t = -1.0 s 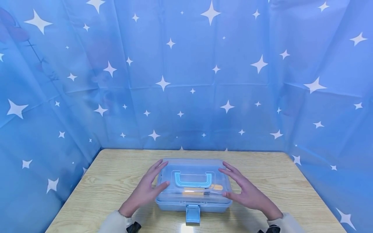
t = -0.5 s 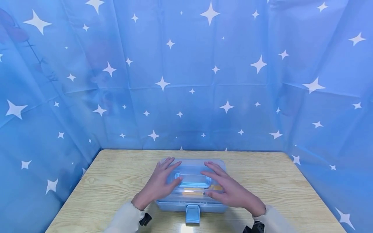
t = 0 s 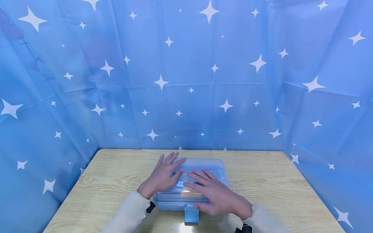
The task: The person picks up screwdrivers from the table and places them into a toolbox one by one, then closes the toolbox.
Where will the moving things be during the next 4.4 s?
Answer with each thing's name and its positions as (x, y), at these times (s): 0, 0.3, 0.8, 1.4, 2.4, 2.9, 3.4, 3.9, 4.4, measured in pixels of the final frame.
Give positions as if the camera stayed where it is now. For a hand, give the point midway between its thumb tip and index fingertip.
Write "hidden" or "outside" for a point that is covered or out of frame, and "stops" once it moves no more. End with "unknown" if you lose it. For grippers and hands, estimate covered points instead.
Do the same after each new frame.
blue toolbox latch: (192, 214) (192, 214) (192, 214) (191, 216) (190, 219) (190, 220) (190, 210) stops
right hand: (193, 194) (192, 198) (188, 214) (191, 218) (190, 223) (189, 223) (192, 215) (190, 206) (190, 205)

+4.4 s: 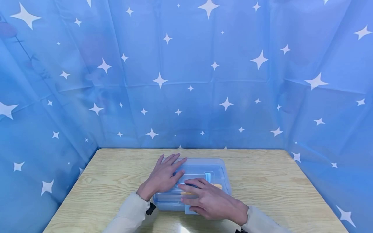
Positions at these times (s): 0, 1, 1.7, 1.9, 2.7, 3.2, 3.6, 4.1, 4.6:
right hand: (190, 206) (187, 204) (187, 201) stops

